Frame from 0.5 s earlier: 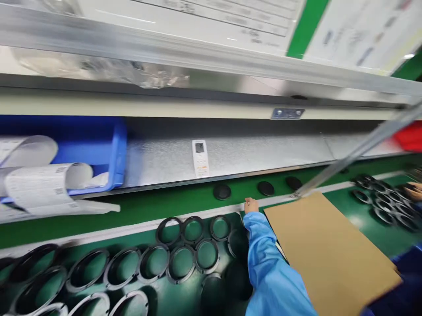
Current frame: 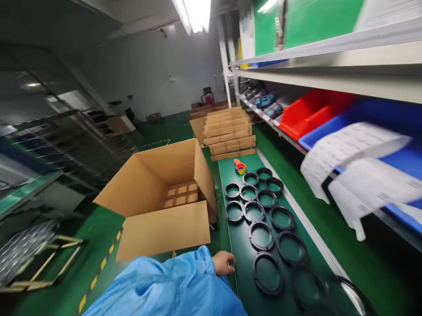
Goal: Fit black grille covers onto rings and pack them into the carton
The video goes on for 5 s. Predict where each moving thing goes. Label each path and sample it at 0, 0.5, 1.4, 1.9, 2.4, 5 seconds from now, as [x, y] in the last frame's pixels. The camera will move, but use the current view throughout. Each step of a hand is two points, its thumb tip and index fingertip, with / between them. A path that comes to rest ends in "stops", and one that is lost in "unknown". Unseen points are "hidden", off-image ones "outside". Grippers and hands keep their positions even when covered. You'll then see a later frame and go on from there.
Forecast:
round black grille cover: outside [252, 253] [243, 235] [246, 245] [246, 241] [269, 270]
left hand: [234, 271]/[235, 266] [242, 216]/[253, 236] [241, 208]/[256, 234] [248, 220]/[259, 246] [245, 220]/[257, 242] [305, 279]/[297, 258]

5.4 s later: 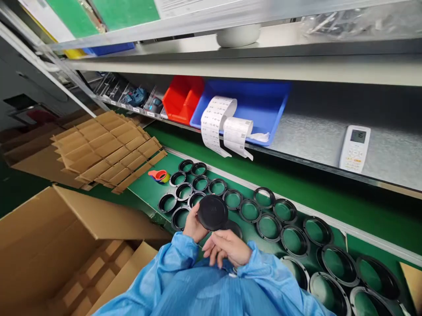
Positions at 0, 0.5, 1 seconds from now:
round black grille cover: [212, 212] [176, 250] [168, 270]
left hand: [203, 203]/[213, 197] [192, 214]/[208, 211] [191, 217]/[210, 215]
right hand: [214, 227]/[207, 243] [207, 225]/[202, 225] [223, 224]/[208, 224]

